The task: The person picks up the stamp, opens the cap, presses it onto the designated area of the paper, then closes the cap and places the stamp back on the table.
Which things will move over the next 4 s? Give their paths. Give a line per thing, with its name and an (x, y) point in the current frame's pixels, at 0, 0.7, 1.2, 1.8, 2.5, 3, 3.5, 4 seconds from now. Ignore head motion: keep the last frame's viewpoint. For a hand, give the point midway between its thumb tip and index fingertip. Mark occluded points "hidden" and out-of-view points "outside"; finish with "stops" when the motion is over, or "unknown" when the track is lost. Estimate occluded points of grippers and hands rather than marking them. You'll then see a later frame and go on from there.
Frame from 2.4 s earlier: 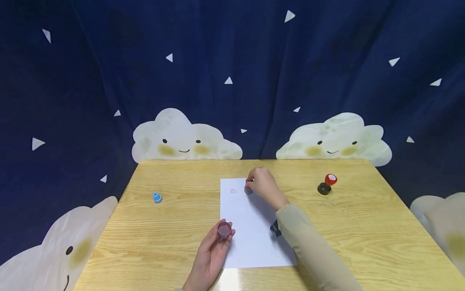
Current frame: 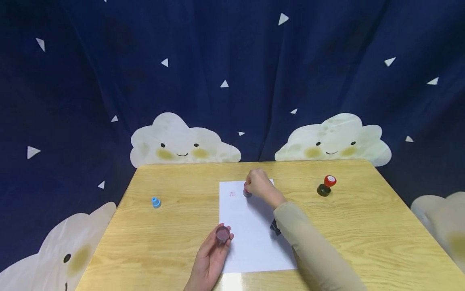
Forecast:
red and gray stamp: (247, 190) (247, 189) (247, 187) (243, 193) (230, 218) stops
translucent gray stamp cap: (223, 234) (223, 235) (223, 235) (227, 227) (230, 227) stops
left hand: (220, 230) (220, 230) (220, 230) (224, 224) (227, 221) stops
right hand: (250, 188) (251, 188) (249, 184) (245, 190) (232, 212) (231, 213) (232, 214) (232, 217)

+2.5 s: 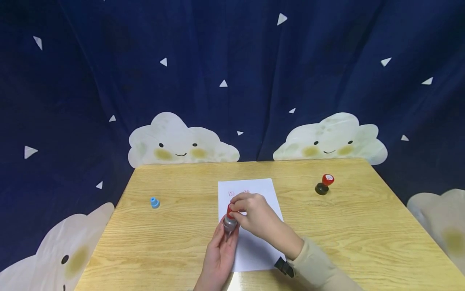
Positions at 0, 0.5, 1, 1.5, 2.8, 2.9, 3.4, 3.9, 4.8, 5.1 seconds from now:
red and gray stamp: (230, 217) (230, 217) (231, 218) (230, 220) (238, 229) (239, 229) (264, 200) (295, 185) (303, 188) (303, 187)
translucent gray stamp cap: (230, 226) (230, 228) (230, 228) (230, 229) (237, 237) (238, 237) (261, 208) (293, 191) (299, 193) (300, 193)
left hand: (227, 220) (228, 220) (228, 220) (228, 220) (235, 228) (235, 229) (234, 235) (228, 237) (215, 233) (212, 232)
right hand: (232, 211) (231, 212) (232, 213) (232, 216) (233, 229) (234, 229) (259, 201) (292, 185) (300, 185) (294, 173)

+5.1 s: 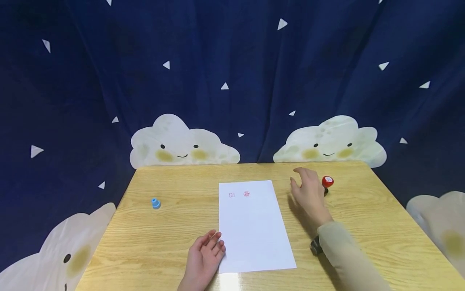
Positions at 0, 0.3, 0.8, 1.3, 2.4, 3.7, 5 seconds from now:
small blue stamp: (155, 202) (155, 202) (155, 202) (155, 202) (155, 205) (163, 202) (223, 238)
blue stamp cap: (156, 206) (156, 206) (156, 206) (156, 206) hidden hidden (220, 239)
left hand: (213, 232) (197, 225) (148, 221) (132, 222) (143, 211) (159, 210) (221, 236)
right hand: (294, 174) (271, 169) (203, 171) (178, 184) (156, 206) (159, 202) (219, 238)

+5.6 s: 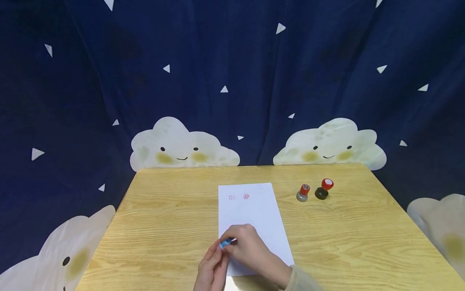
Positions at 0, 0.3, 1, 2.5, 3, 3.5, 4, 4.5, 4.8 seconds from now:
small blue stamp: (227, 242) (229, 243) (231, 243) (260, 192) stops
right hand: (224, 244) (225, 246) (228, 246) (260, 191) stops

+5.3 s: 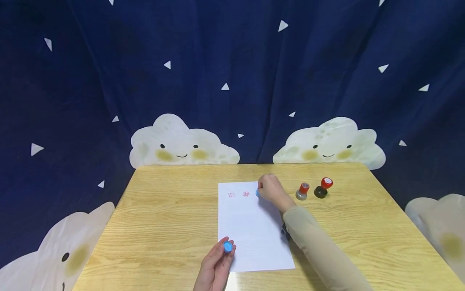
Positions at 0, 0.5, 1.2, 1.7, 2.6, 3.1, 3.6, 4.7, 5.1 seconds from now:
small blue stamp: (258, 192) (258, 193) (258, 193) (258, 193) (258, 192) (260, 190) (256, 188) (222, 237) (222, 238)
right hand: (263, 191) (262, 191) (264, 189) (264, 190) (262, 192) (266, 189) (260, 189) (227, 239) (228, 240)

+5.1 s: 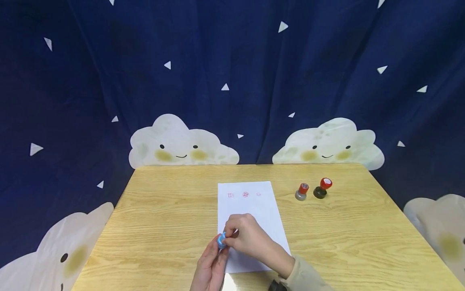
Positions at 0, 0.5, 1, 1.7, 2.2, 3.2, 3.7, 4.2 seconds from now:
small blue stamp: (222, 238) (224, 240) (226, 244) (230, 250) (227, 244) (226, 241) (243, 224) (275, 198)
blue stamp cap: (221, 242) (221, 244) (224, 247) (227, 251) (224, 247) (224, 244) (241, 227) (273, 201)
left hand: (221, 239) (221, 240) (224, 242) (228, 247) (226, 242) (222, 240) stops
right hand: (228, 241) (232, 243) (235, 246) (240, 250) (233, 247) (224, 243) (242, 226) (274, 199)

